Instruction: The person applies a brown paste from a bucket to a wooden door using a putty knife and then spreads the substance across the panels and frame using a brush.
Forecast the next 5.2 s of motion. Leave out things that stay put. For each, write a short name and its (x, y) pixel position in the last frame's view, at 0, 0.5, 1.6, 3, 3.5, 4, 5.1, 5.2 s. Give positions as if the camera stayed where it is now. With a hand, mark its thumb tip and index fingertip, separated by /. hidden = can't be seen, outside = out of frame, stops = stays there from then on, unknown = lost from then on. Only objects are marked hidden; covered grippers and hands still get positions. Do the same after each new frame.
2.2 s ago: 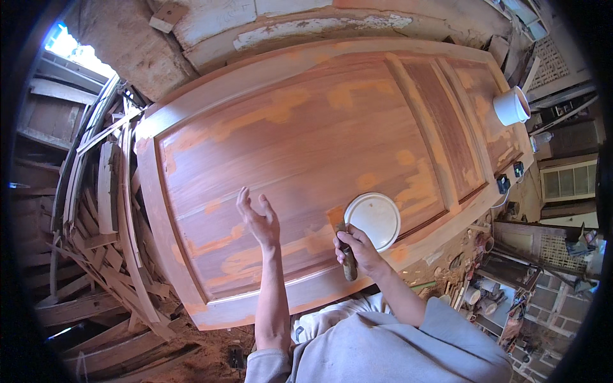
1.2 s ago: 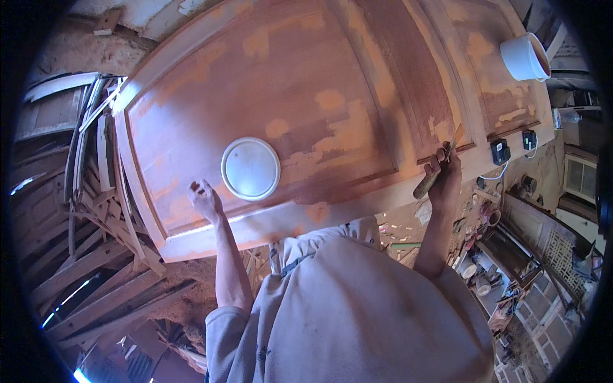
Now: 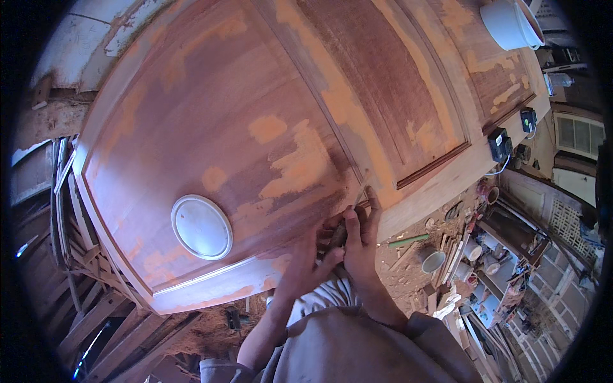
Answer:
putty knife with wooden handle: (348, 222) (321, 208) (378, 160) (412, 161) (370, 151) (362, 154) (389, 162) (378, 166)
left hand: (331, 244)/(321, 214) (304, 230)/(305, 216) (175, 274)/(173, 283) stops
right hand: (355, 212)/(367, 190) (339, 201)/(333, 175) (359, 162)/(360, 148) (379, 161)/(375, 159) (358, 155)/(361, 150) (348, 157)/(351, 156) (368, 166)/(375, 168) (362, 169)/(369, 171)

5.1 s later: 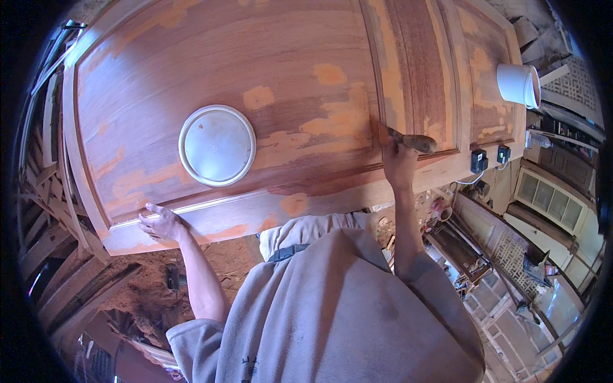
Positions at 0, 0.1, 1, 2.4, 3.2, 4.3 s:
putty knife with wooden handle: (405, 140) (398, 139) (418, 132) (401, 116) (406, 109) (403, 77)
left hand: (146, 204)/(139, 216) (146, 204)/(139, 216) (146, 204)/(138, 216) (147, 204)/(140, 215) (128, 214)/(126, 219) (225, 202)/(215, 191)
right hand: (389, 137)/(390, 142) (386, 136)/(388, 141) (399, 129)/(391, 131) (382, 118)/(381, 115) (392, 112)/(389, 108) (387, 75)/(382, 75)

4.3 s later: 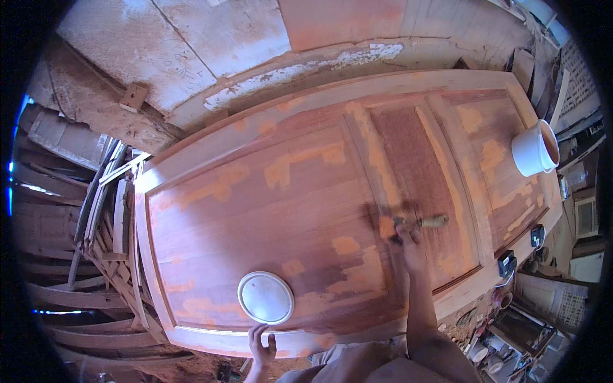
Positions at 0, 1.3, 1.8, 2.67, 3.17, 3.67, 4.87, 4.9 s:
putty knife with wooden handle: (413, 224) (405, 181) (380, 173) (396, 171) (377, 161) (374, 165) (380, 173) (380, 173)
left hand: (273, 334)/(266, 327) (265, 349)/(252, 341) (264, 348)/(256, 341) (264, 343)/(258, 338) stops
right hand: (398, 228)/(395, 227) (386, 183)/(383, 184) (368, 182)/(372, 176) (375, 181)/(374, 175) (370, 172)/(375, 169) (368, 174)/(374, 177) (372, 183)/(378, 186) (370, 184)/(376, 186)

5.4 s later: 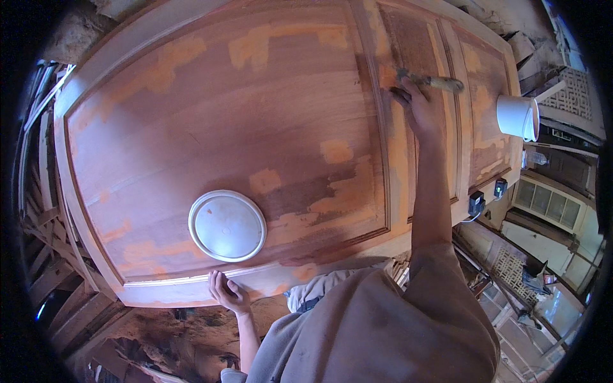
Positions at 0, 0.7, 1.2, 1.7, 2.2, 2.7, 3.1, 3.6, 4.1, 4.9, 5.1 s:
putty knife with wooden handle: (420, 80) (349, 115) (416, 108) (389, 96) (409, 101) (390, 112) (406, 112) (404, 114) (431, 99) (403, 116) (409, 105)
right hand: (402, 79)/(395, 79) (360, 121)/(367, 107) (392, 116)/(391, 113) (378, 104)/(380, 106) (394, 101)/(385, 100) (377, 119)/(382, 122) (380, 117)/(380, 115) (381, 119)/(380, 114) (421, 95)/(414, 91) (383, 119)/(378, 117) (394, 103)/(386, 103)

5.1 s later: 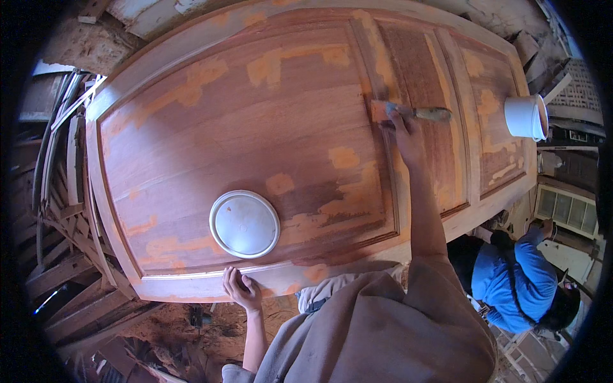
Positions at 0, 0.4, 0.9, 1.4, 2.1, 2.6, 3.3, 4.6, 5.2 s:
putty knife with wooden handle: (410, 112) (373, 99) (405, 119) (406, 123) (362, 148) (364, 149) (364, 106) (349, 126) (333, 119)
right hand: (396, 112)/(389, 112) (374, 104)/(372, 99) (396, 121)/(389, 122) (386, 117)/(383, 115) (360, 147)/(355, 118) (353, 137)/(358, 129) (360, 106)/(364, 91) (338, 109)/(343, 97) (326, 109)/(332, 100)

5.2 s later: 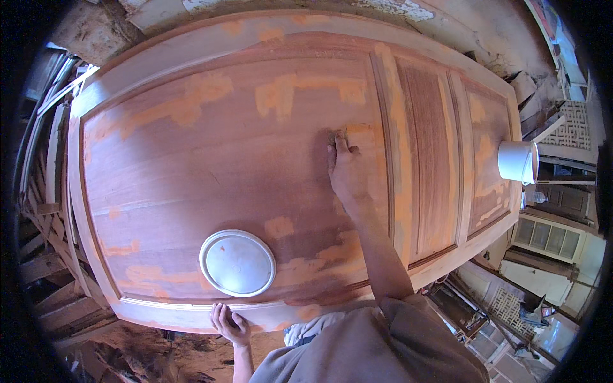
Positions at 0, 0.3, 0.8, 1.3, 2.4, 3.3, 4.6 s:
putty knife with wooden handle: (339, 159) (338, 150) (393, 133) (357, 174) (315, 137) (394, 279) (411, 279)
left hand: (232, 314)/(223, 306) (232, 313)/(223, 306) (234, 314)/(224, 306) (233, 312)/(224, 305) (233, 312)/(223, 304) (230, 305)/(221, 298) (290, 334)/(285, 331)
right hand: (333, 148)/(340, 138) (336, 153)/(339, 137) (385, 137)/(379, 128) (342, 154)/(346, 134) (311, 136)/(307, 132) (405, 271)/(395, 260) (415, 273)/(408, 277)

